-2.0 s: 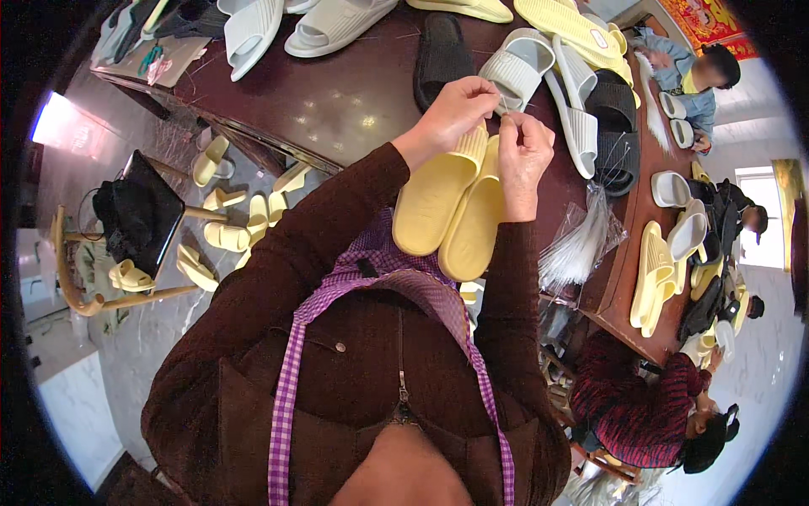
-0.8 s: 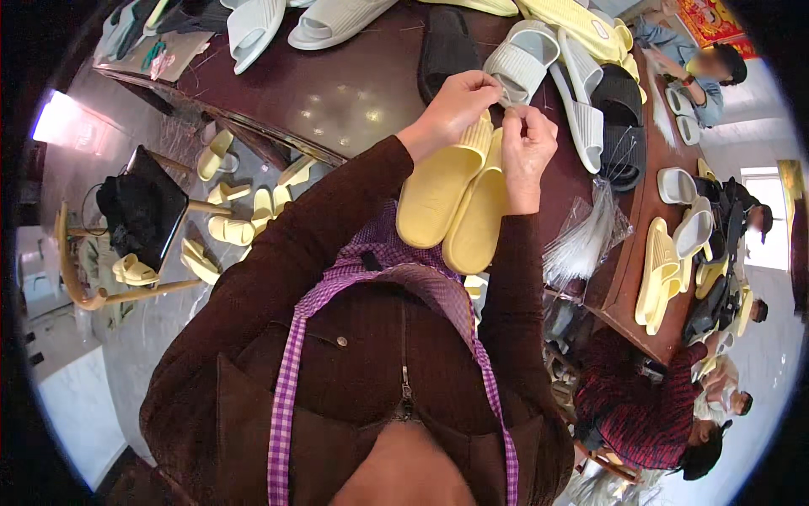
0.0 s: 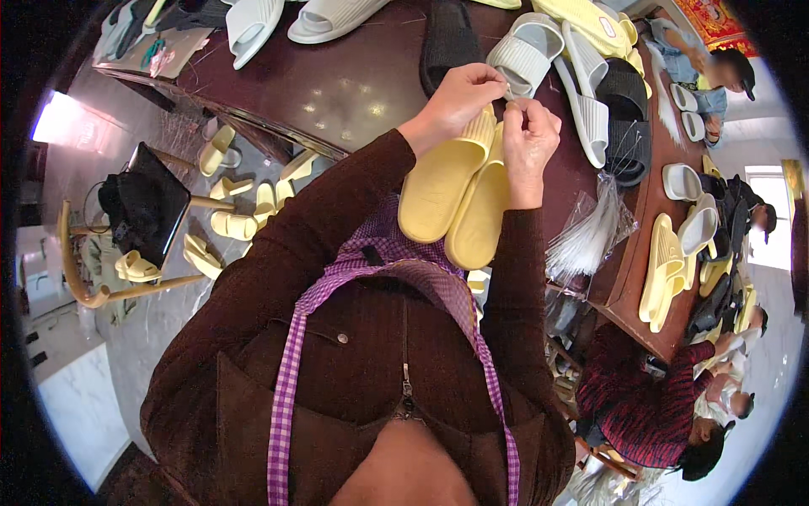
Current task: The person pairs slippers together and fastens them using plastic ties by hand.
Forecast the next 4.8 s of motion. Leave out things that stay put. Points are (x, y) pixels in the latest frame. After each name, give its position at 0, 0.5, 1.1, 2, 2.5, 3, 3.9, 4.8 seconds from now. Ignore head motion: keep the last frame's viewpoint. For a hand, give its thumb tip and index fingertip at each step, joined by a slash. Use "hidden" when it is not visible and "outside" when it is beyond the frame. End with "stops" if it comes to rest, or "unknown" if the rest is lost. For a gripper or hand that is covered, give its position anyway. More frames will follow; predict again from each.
yellow slipper: (444, 178) (443, 177) (456, 161) (686, 193) stops
yellow slipper: (479, 206) (490, 196) (517, 163) (707, 240) stops
light gray slipper: (252, 32) (252, 32) (252, 32) (248, 22) (317, 79) (381, 126) (425, 130) (411, 130)
light gray slipper: hidden hidden outside outside (404, 14) (511, 126) (495, 162) (495, 162)
left hand: (502, 88)/(505, 89) (498, 82)/(502, 76) (401, 131)/(406, 119) (242, 51)/(252, 46) (262, 129)/(274, 107) (320, 126)/(334, 110) (435, 25)/(431, 16) (329, 127)/(331, 107)
right hand: (514, 108)/(513, 108) (544, 112)/(547, 106) (492, 165)/(500, 182) (576, 183)/(571, 178) (533, 162)/(529, 149) (555, 149)/(545, 142) (596, 121)/(599, 116) (524, 288)/(525, 289)

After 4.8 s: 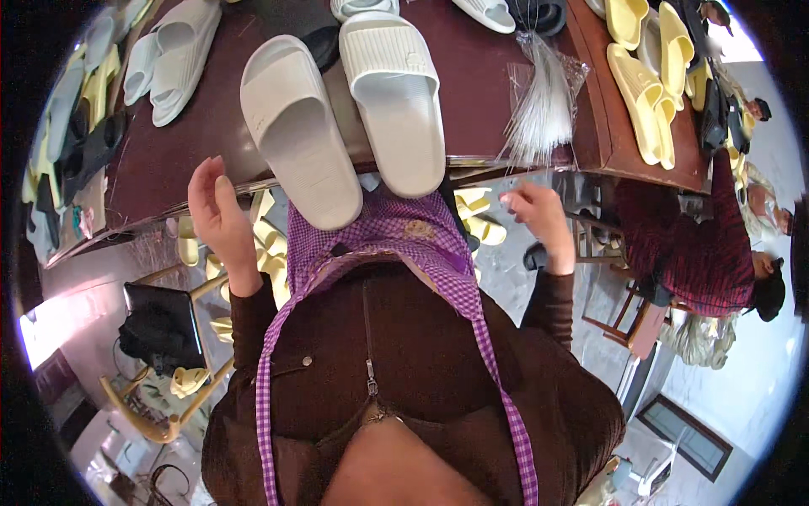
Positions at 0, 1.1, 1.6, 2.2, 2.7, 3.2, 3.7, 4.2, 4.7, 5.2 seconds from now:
clear plastic tie: hidden (518, 161) (484, 126) (337, 108) (391, 129) (384, 170) (388, 132) (399, 81) (384, 33) (393, 27)
left hand: (221, 177)/(211, 159) (499, 181)/(510, 175) (460, 121)/(467, 123) (378, 148)/(385, 147) (376, 137)/(383, 140) (338, 211)/(334, 206) (379, 178)/(370, 178) (378, 130)/(375, 125) (382, 121)/(378, 117) (393, 151)/(387, 146)
right hand: (511, 193)/(513, 193) (493, 268)/(497, 270) (508, 112)/(507, 99) (518, 90)/(516, 79) (445, 119)/(420, 102) (451, 136)/(437, 130) (412, 100)/(407, 98) (424, 34)/(424, 29) (391, 8)/(401, 3) (412, 10)/(412, 9)

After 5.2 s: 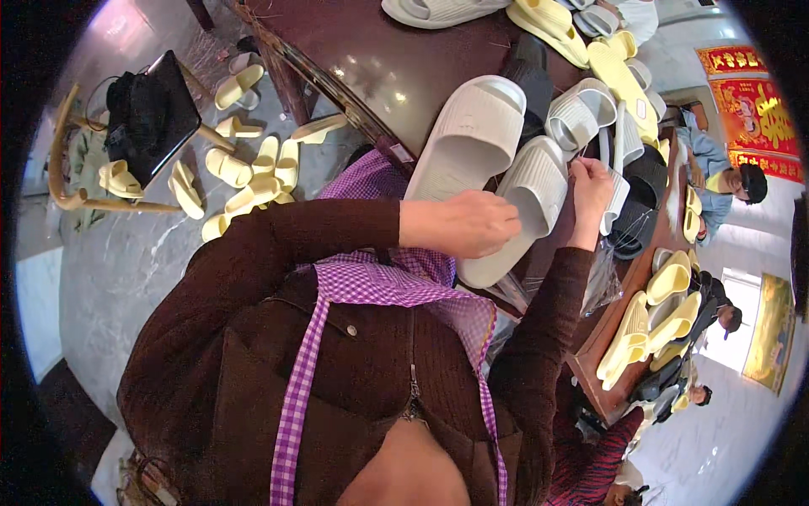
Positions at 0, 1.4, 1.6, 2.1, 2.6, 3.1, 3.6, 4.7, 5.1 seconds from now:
light gray slipper: (466, 145) (455, 175) (457, 178) (458, 183) (461, 182) (462, 184) (460, 187) (481, 177) (604, 235)
light gray slipper: (526, 205) (499, 214) (497, 213) (492, 216) (495, 215) (494, 215) (492, 218) (517, 206) (607, 220)
clear plastic tie: (569, 167) (541, 98) (545, 104) (544, 114) (545, 123) (542, 125) (536, 120) hidden hidden
left hand: (498, 235)/(500, 229) (533, 105)/(537, 95) (543, 110)/(542, 108) (542, 109)/(543, 110) (539, 118)/(542, 123) (539, 123)/(539, 128) (533, 123)/(532, 127) (444, 124)/(450, 114) (446, 121)/(459, 107)
right hand: (577, 162)/(576, 160) (545, 103)/(540, 97) (552, 105)/(548, 101) (546, 122)/(544, 117) (548, 129)/(548, 125) (545, 130)/(545, 126) (539, 127)/(538, 124) (481, 195)/(492, 203) (572, 239)/(583, 238)

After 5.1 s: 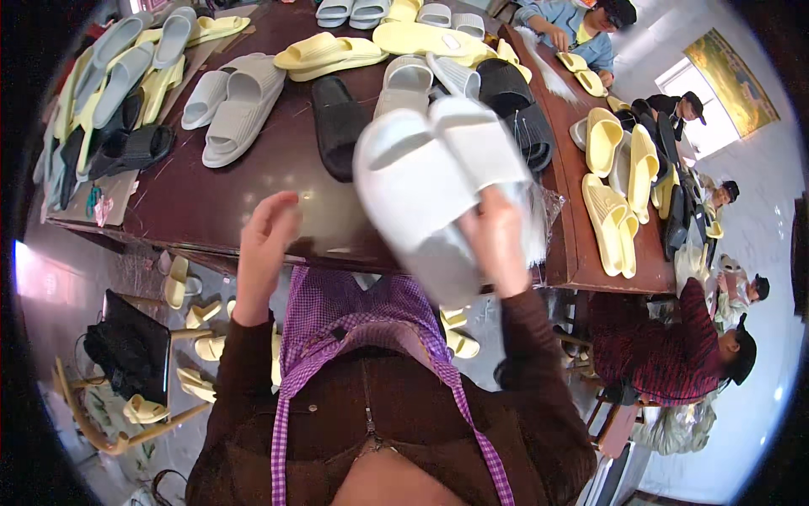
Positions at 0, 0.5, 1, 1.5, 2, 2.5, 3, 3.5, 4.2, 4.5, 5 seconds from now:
light gray slipper: (415, 202) (534, 154) (582, 138) (564, 156) stops
light gray slipper: (483, 158) (553, 156) (608, 159) stops
black slipper: (531, 137) (528, 135) (526, 133) (523, 132) (572, 114) (402, 200) (380, 220) (379, 245) (385, 197) (356, 179) (350, 185)
black slipper: (504, 85) (503, 85) (502, 85) (501, 84) (547, 58) (393, 105) (396, 130) (439, 175) (466, 167) (496, 170) (485, 190)
left hand: (290, 213)/(294, 193) (172, 354)/(167, 71) unknown
right hand: (467, 201)/(477, 191) (622, 143)/(623, 139) (559, 151)/(567, 152) (536, 147)/(551, 132) (581, 127)/(592, 119) (423, 224)/(424, 201) (452, 220)/(452, 201) (485, 176)/(476, 173) (505, 176)/(498, 167) (563, 185)/(552, 171) (550, 164)/(539, 155)

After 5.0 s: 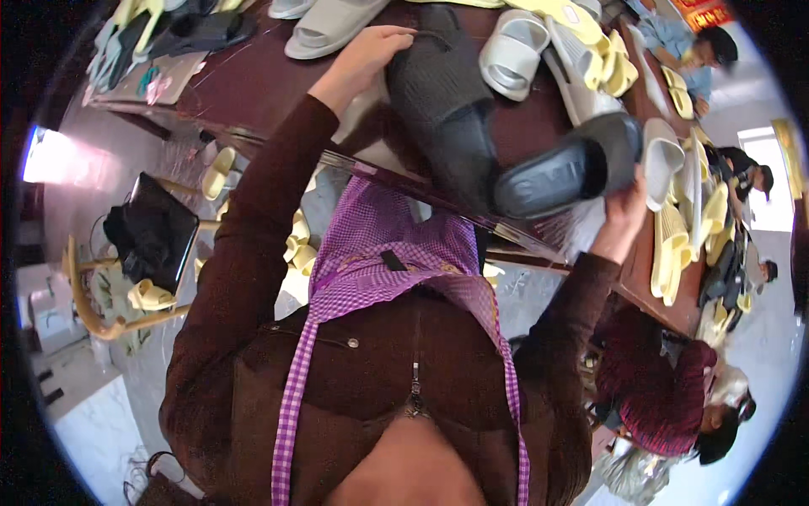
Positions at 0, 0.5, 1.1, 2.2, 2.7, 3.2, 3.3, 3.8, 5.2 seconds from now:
black slipper: (445, 114) (436, 116) (409, 129) (449, 138) (467, 149) (473, 152) (480, 151) (526, 163) (540, 170)
black slipper: (571, 167) (539, 157) (519, 162) (611, 199) (594, 195) (600, 198) (602, 199) (626, 227) (601, 233)
left hand: (415, 42)/(422, 36) (428, 30)/(433, 28) (377, 91)/(362, 74) (453, 124)/(457, 119) (472, 143)/(487, 147) (501, 139)/(522, 155) (485, 149)/(509, 165) (471, 149)/(501, 169) (532, 158)/(553, 169)
right hand: (637, 167)/(629, 155) (601, 136)/(591, 127) (546, 173)/(565, 165) (582, 212)/(562, 197) (565, 203)/(545, 184) (568, 208)/(548, 190) (571, 206)/(549, 192) (596, 236)/(577, 230) (570, 227)/(571, 214)

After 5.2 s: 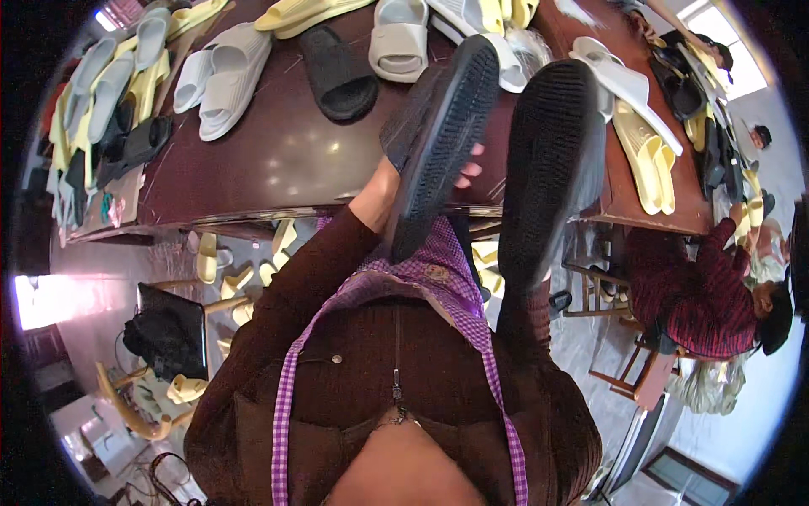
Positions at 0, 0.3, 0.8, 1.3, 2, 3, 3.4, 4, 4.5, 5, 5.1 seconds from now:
black slipper: (439, 142) (403, 134) (354, 159) (347, 179) (346, 170) stops
black slipper: (550, 171) (511, 146) (428, 143) (410, 147) stops
clear plastic tie: hidden hidden hidden hidden (526, 186) (552, 185) (564, 196) (632, 225) (653, 271) (610, 248) (596, 250)
left hand: (435, 131)/(468, 130) (373, 118)/(369, 94) (332, 154)/(315, 126) (324, 184)/(304, 151) (376, 182)/(378, 152) (527, 186)/(539, 164) (547, 162)/(551, 155) (542, 149)/(550, 134) (544, 146)/(544, 137) (541, 249)/(545, 237) (517, 268)/(523, 260)
right hand: (526, 177)/(523, 163) (541, 167)/(553, 140) (478, 139)/(481, 113) (496, 173)/(502, 159) (533, 195)/(533, 187) (560, 186)/(559, 183) (607, 195)/(605, 187) (671, 259)/(673, 252) (711, 338)/(710, 336) (673, 266)/(666, 274) (667, 239)/(657, 248)

